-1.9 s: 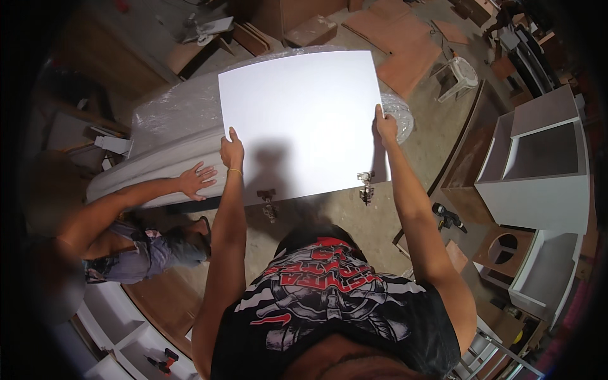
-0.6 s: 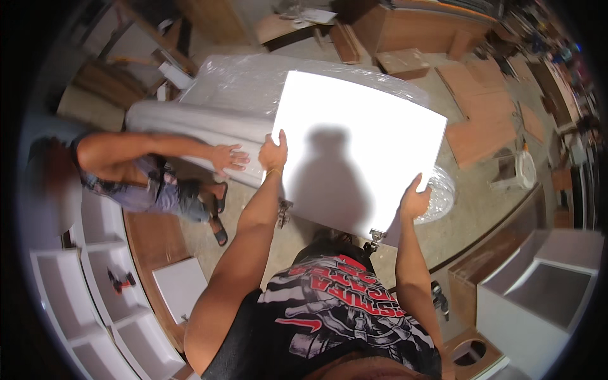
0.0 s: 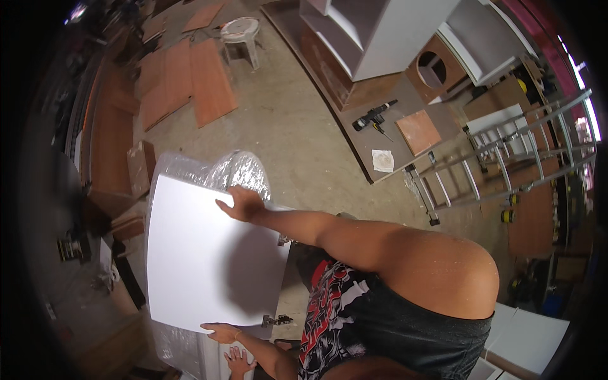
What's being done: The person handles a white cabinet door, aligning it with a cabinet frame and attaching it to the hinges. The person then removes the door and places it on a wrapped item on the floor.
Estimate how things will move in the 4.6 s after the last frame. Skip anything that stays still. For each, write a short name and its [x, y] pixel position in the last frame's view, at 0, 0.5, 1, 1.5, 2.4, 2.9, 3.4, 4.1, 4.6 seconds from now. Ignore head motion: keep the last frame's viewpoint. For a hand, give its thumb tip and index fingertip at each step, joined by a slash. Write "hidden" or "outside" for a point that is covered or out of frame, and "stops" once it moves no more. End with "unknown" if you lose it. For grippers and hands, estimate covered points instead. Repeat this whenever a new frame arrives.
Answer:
white cabinet door with metal hinges: [215, 256] [211, 266] [211, 261] [209, 263] [203, 264] [211, 270] stops
left hand: [201, 325]/[212, 333] [199, 322]/[209, 331] [191, 304]/[199, 315] [195, 307]/[204, 320] [204, 318]/[211, 324] stops
right hand: [220, 203]/[231, 194] [217, 206]/[228, 196] [215, 208]/[226, 198] [214, 209]/[225, 198] [220, 195]/[233, 178] [214, 192]/[231, 171] stops

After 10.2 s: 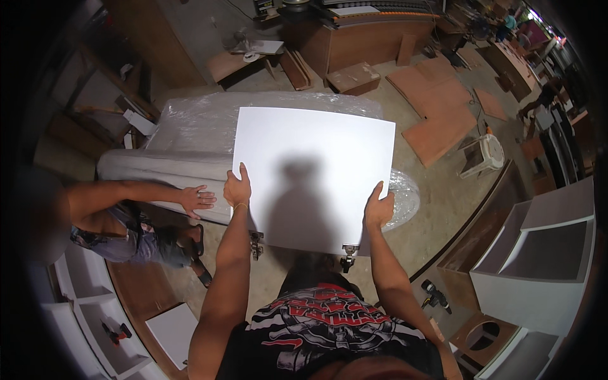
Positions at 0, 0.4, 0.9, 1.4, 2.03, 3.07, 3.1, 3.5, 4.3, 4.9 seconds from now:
white cabinet door with metal hinges: [312, 179] [313, 174] [313, 174] [308, 173] [306, 173] [315, 174] [315, 174] [310, 173] [300, 189] [290, 185]
left hand: [242, 165]/[235, 177] [242, 166]/[234, 178] [244, 165]/[236, 177] [244, 166]/[237, 178] [245, 165]/[238, 177] [252, 165]/[240, 173] [253, 168]/[240, 175] [242, 190]/[227, 184] [251, 242]/[240, 227] [241, 236]/[245, 226]
right hand: [382, 184]/[386, 195] [381, 184]/[385, 195] [382, 183]/[391, 193] [382, 182]/[390, 193] [383, 182]/[390, 193] [384, 191]/[400, 197] [382, 192]/[401, 199] [375, 227]/[392, 237] [377, 243]/[377, 244] [372, 220]/[370, 222]

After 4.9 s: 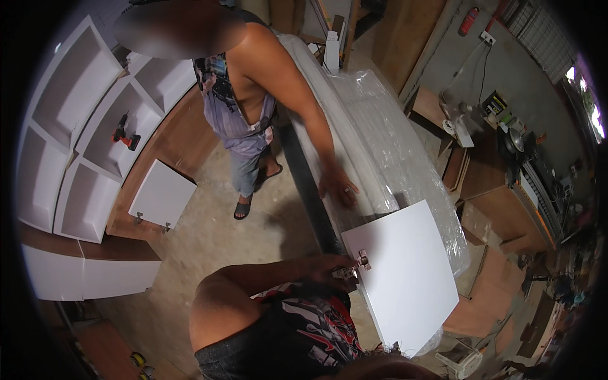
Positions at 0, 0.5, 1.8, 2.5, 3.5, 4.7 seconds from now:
white cabinet door with metal hinges: [404, 274] [416, 265] [418, 243] [413, 252] [407, 247] [413, 250]
left hand: [354, 272]/[359, 266] [395, 243]/[392, 248] [411, 209]/[402, 215] [404, 219]/[402, 212] [398, 204]/[395, 207] [420, 265]/[417, 249]
right hand: [400, 338]/[395, 336] [433, 324]/[423, 324] [437, 275]/[428, 276] [434, 284]/[431, 282] [413, 269]/[418, 273] [373, 301]/[390, 306]

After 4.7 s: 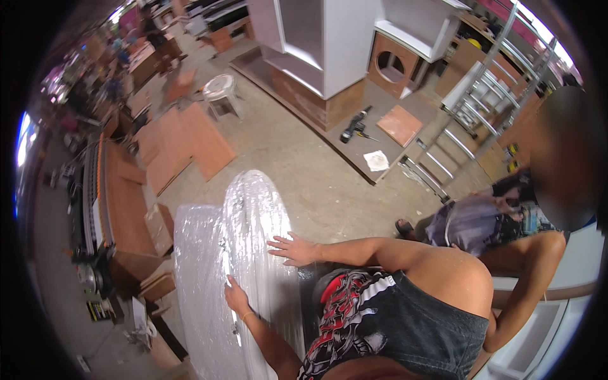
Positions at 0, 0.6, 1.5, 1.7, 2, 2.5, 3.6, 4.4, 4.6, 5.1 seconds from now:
white cabinet door with metal hinges: [231, 290] [233, 278] [220, 280] stops
left hand: [229, 277]/[227, 286] [246, 280]/[229, 284] [245, 282]/[226, 286] [244, 287]/[227, 291] [241, 291]/[226, 293] [242, 293]/[223, 294] [257, 285]/[234, 287] [244, 282]/[225, 287] [242, 276]/[223, 281] [239, 268]/[222, 274]
right hand: [286, 263]/[271, 251] [252, 251]/[247, 228] [254, 255]/[245, 233] [253, 260]/[245, 239] [251, 264]/[243, 243] [250, 235]/[249, 211] [273, 221]/[263, 200] [259, 222]/[254, 202] [258, 221]/[253, 201] [255, 213]/[253, 195]

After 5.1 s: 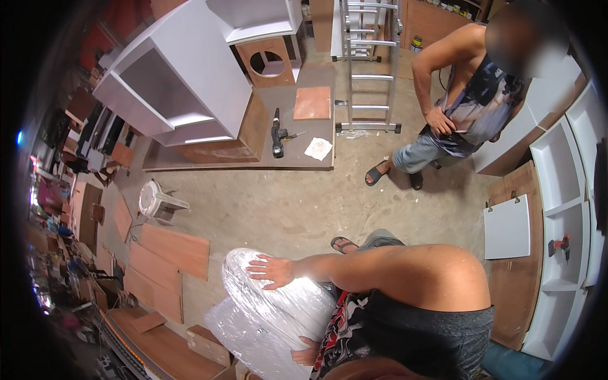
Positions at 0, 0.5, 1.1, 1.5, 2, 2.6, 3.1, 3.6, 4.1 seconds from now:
left hand: [296, 335]/[288, 350] [296, 334]/[291, 348] [300, 337]/[296, 352] [301, 338]/[297, 351] [301, 337]/[296, 351] [309, 335]/[298, 352] stops
right hand: [266, 288]/[250, 275] [300, 303]/[280, 287] [326, 312]/[300, 300] [328, 309]/[302, 300] stops

